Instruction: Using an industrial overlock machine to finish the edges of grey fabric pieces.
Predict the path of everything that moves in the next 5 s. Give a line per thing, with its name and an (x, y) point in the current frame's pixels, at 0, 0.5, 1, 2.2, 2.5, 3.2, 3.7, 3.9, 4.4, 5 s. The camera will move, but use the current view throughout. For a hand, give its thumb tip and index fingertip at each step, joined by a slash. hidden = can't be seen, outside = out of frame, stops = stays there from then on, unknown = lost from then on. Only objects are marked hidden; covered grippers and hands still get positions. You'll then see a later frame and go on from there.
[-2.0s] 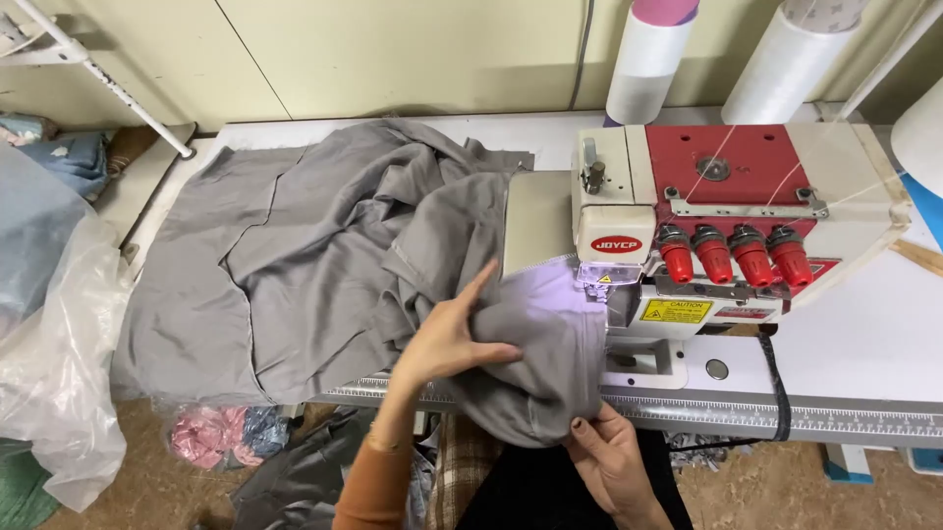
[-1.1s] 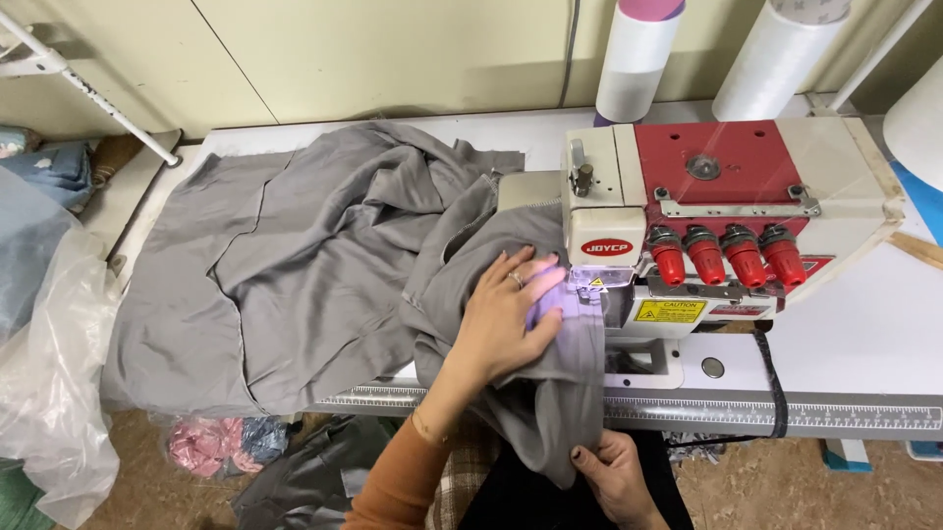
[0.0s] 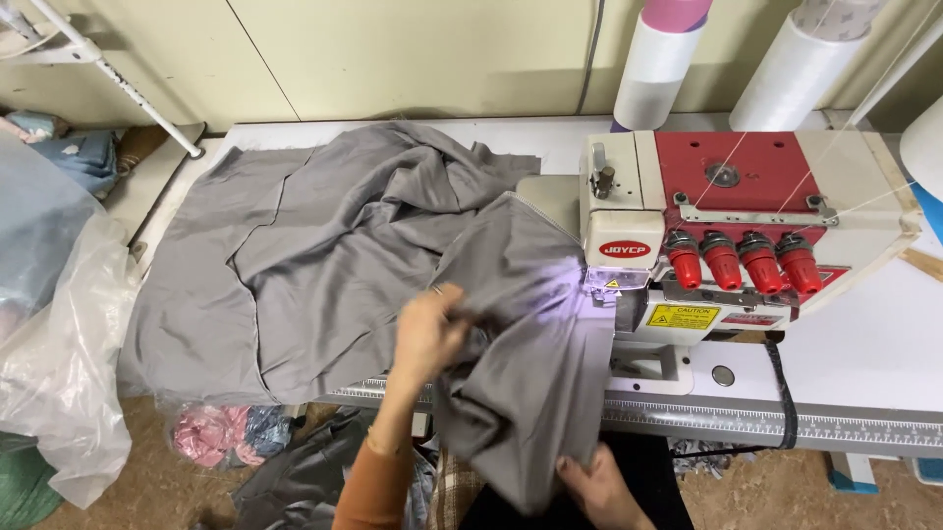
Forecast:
grey fabric garment piece: (508, 331) (506, 327) (518, 319) (505, 297) (490, 287) (471, 263) (466, 309) (488, 342) (435, 389) (246, 522)
left hand: (468, 320)/(459, 310) (566, 330)/(564, 302) (561, 269)/(555, 231) (471, 311)/(448, 288) (569, 339)/(561, 285) (553, 239)/(537, 200) (524, 374)/(512, 398) (552, 392)/(525, 345) (411, 417)/(407, 409) (334, 364)/(316, 330)
right hand: (558, 462)/(542, 450) (583, 476)/(590, 506) (588, 446)/(601, 479) (588, 413)/(582, 402) (589, 395)/(595, 374) (606, 346)/(600, 319) (553, 374)/(539, 365) (648, 367)/(638, 360) (609, 379)/(589, 381) (569, 387)/(557, 395)

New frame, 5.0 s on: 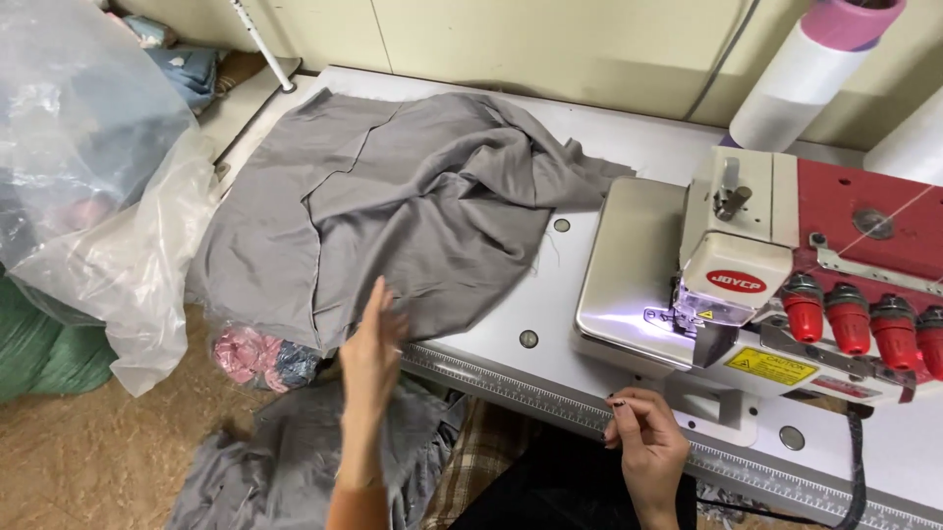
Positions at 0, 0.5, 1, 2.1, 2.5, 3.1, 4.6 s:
grey fabric garment piece: (376, 213) (390, 204) (401, 187) (392, 249) (390, 256) (419, 218) (467, 281)
left hand: (387, 321)/(379, 285) (435, 205)/(429, 225) (418, 85)/(376, 122) (425, 265)/(428, 279) (426, 348)/(431, 309) (405, 241)/(418, 214) (647, 334)/(658, 307)
right hand: (623, 405)/(607, 409) (615, 408)/(604, 414) (545, 399)/(539, 394) (547, 335)/(500, 337) (517, 257)/(518, 246) (533, 301)/(519, 285) (602, 476)/(651, 428)

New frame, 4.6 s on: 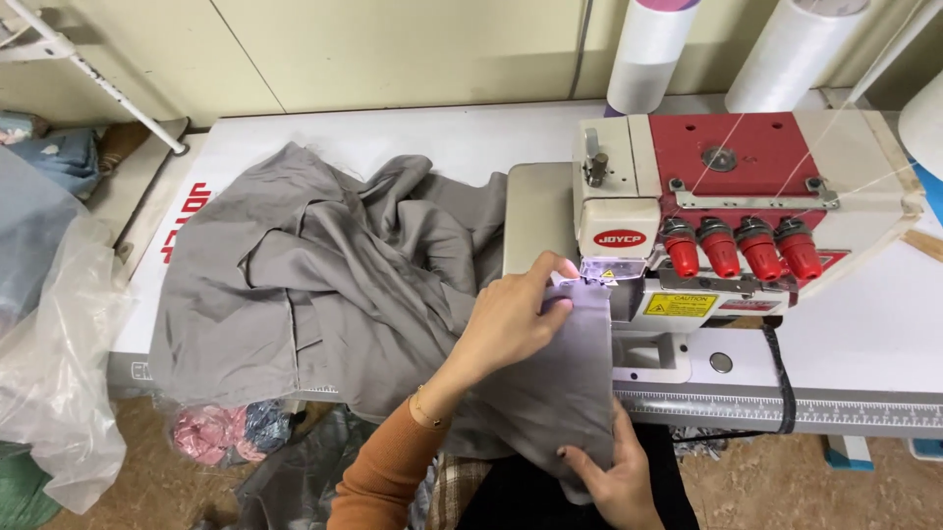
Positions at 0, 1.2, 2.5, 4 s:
grey fabric garment piece: (376, 302) (385, 296) (384, 290) (356, 278)
left hand: (562, 305)/(566, 278) (571, 297)/(573, 260) (567, 288)/(563, 247) (400, 367)/(416, 353)
right hand: (564, 447)/(599, 389) (578, 449)/(577, 432) (583, 422)/(577, 407) (503, 372)/(491, 343)

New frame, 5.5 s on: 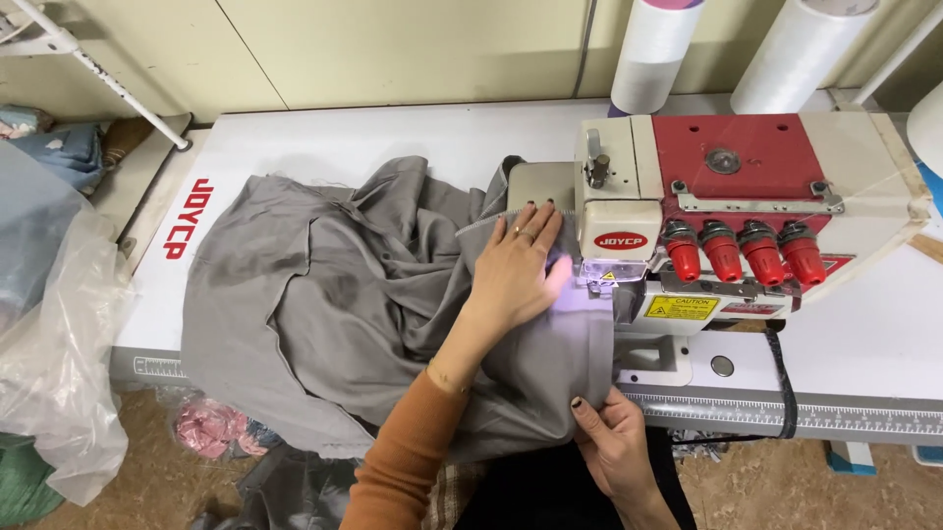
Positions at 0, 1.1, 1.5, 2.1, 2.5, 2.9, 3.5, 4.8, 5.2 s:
grey fabric garment piece: (390, 309) (393, 284) (404, 314) (408, 303) (407, 301) (413, 299) (424, 305) (414, 287) (404, 294)
left hand: (567, 257)/(557, 213) (462, 240)/(459, 222) (561, 360)/(570, 333) (568, 287)/(568, 245) (559, 220)/(548, 188) (503, 353)/(488, 335) (495, 258)/(482, 244) (464, 237)/(457, 222) (442, 278)/(444, 220)
right hand: (575, 403)/(569, 374) (513, 390)/(504, 376) (566, 492)/(552, 457) (581, 425)/(578, 396) (572, 396)/(569, 373) (578, 388)/(576, 362) (582, 397)/(580, 377) (586, 352)/(588, 324) (642, 388)/(620, 371)

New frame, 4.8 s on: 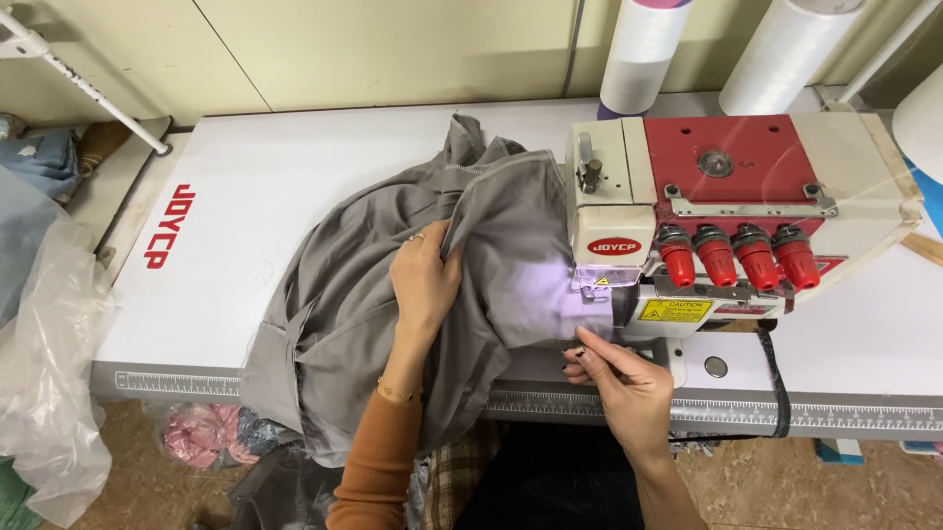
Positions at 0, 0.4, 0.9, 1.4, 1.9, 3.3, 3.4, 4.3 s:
grey fabric garment piece: (405, 294) (396, 301) (410, 338) (423, 358) (435, 356) (366, 309) (368, 310) (365, 292)
left hand: (456, 242)/(448, 227) (433, 284)/(435, 224) (549, 328)/(559, 314) (570, 334)/(588, 317) (390, 278)/(349, 258) (434, 325)/(444, 316) (479, 368)/(498, 353) (547, 273)/(538, 238)
right hand: (582, 358)/(584, 329) (639, 392)/(616, 375) (534, 384)/(538, 394) (593, 423)/(577, 432) (575, 410)/(567, 403) (550, 457)/(538, 428) (572, 469)/(569, 431) (580, 391)/(577, 373)

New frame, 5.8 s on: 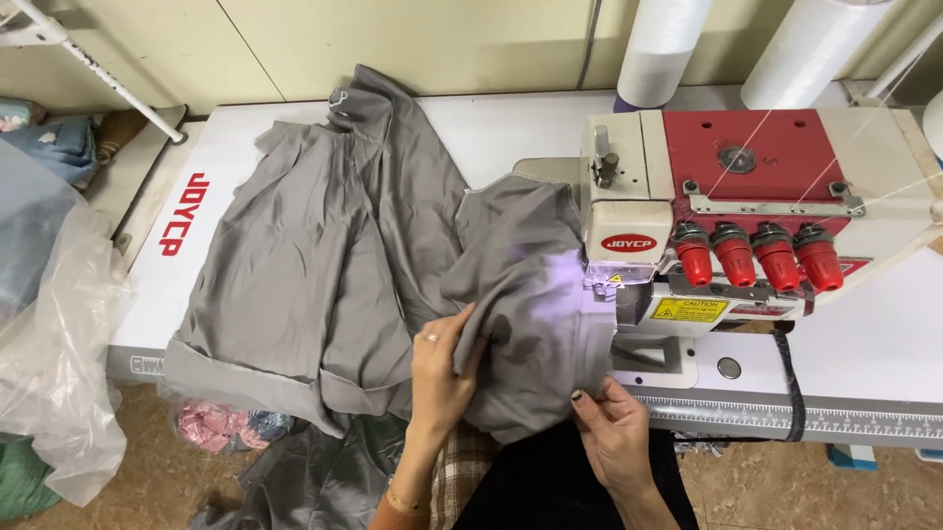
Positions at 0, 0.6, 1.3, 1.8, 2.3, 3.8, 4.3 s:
grey fabric garment piece: (376, 280) (373, 276) (361, 275) (354, 279) (335, 254) (346, 273) (373, 313)
left hand: (480, 337)/(471, 308) (570, 349)/(572, 312) (513, 275)/(508, 245) (423, 337)/(376, 304) (289, 170)/(266, 143) (508, 333)/(500, 251) (427, 224)/(443, 209)
right hand: (575, 397)/(574, 381) (584, 392)/(585, 368) (584, 353)/(598, 322) (463, 288)/(446, 280) (539, 343)/(530, 303) (584, 396)/(578, 375) (590, 493)/(555, 461)

